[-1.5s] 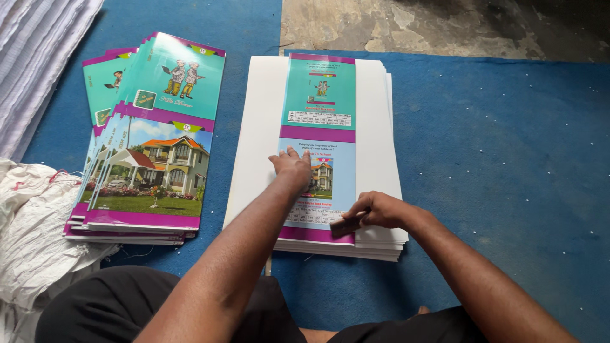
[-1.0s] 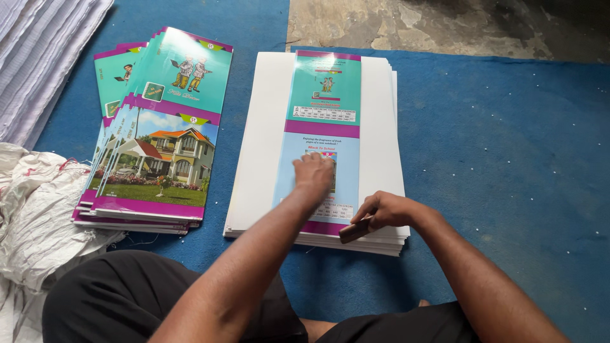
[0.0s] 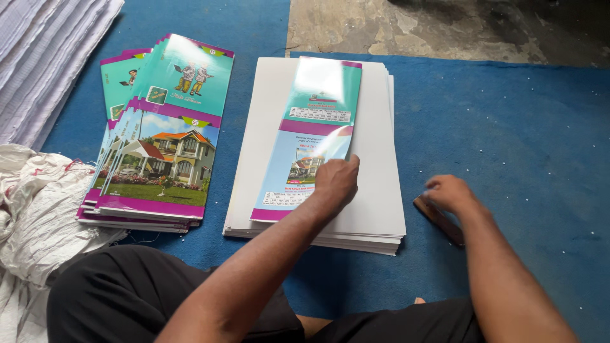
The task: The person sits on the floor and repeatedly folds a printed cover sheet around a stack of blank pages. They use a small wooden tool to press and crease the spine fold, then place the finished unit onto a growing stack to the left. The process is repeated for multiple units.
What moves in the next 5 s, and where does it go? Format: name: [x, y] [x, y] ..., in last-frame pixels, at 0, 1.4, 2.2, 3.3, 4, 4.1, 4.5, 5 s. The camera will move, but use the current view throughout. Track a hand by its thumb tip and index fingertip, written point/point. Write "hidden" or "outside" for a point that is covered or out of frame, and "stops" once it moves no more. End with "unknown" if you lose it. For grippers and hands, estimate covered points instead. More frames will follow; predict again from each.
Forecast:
folded printed cover sheet: [312, 136] [285, 114] [198, 113] [188, 112] stops
printed cover sheet with white reverse: [372, 151] [340, 149] [320, 143] [323, 136] [343, 146] [343, 143] [335, 141] [332, 141]
left hand: [346, 177]/[351, 164] [246, 146]/[245, 130] [149, 139]/[154, 119] [248, 158]/[247, 154] [273, 176]/[268, 163] [275, 178]/[271, 165] [279, 180]/[276, 168] [275, 178]/[276, 179]
right hand: [428, 198]/[430, 187] [381, 195]/[396, 191] [388, 188]/[400, 182] [394, 181]/[399, 173] [413, 151]/[413, 149] [408, 147]/[408, 146] [369, 145]/[386, 138] [345, 157]/[342, 131]

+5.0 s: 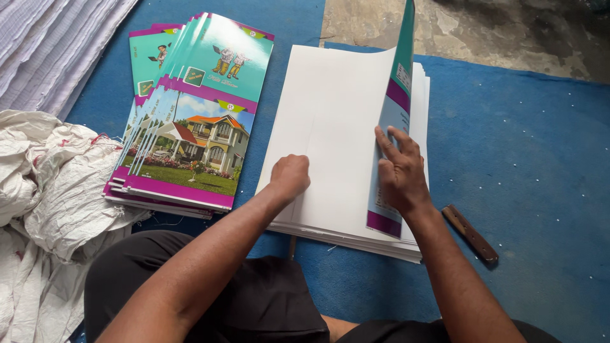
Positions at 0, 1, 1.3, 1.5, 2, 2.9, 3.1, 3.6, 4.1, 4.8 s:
printed cover sheet with white reverse: [367, 141] [349, 114] [351, 115] [348, 116] [346, 120] stops
left hand: [299, 174]/[300, 174] [322, 141]/[323, 147] [322, 145]/[319, 150] [319, 148]/[297, 140] [301, 151]/[296, 143] [312, 150]/[314, 148] [322, 159]/[319, 147] [330, 156]/[340, 130] [323, 159]/[338, 132] [344, 170]/[336, 129]
right hand: [384, 160]/[380, 132] [331, 148]/[332, 130] [342, 132]/[359, 100] [338, 135]/[355, 105] [331, 138]/[349, 110] [328, 140]/[345, 112] [337, 129]/[348, 107] [340, 133]/[353, 109] [343, 134]/[354, 113] [442, 183]/[446, 171]

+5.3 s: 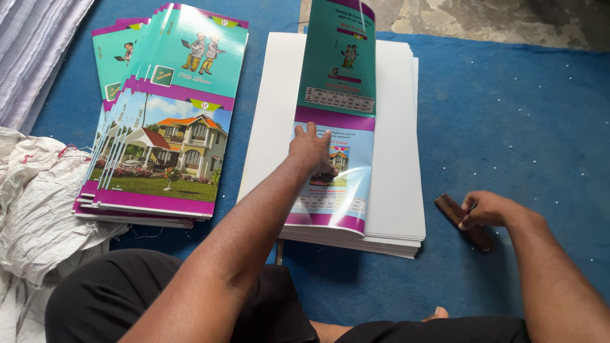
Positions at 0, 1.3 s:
dark wooden creasing tool: [464, 223] [369, 147]
right hand: [464, 228]/[467, 210] [379, 158]/[362, 142]

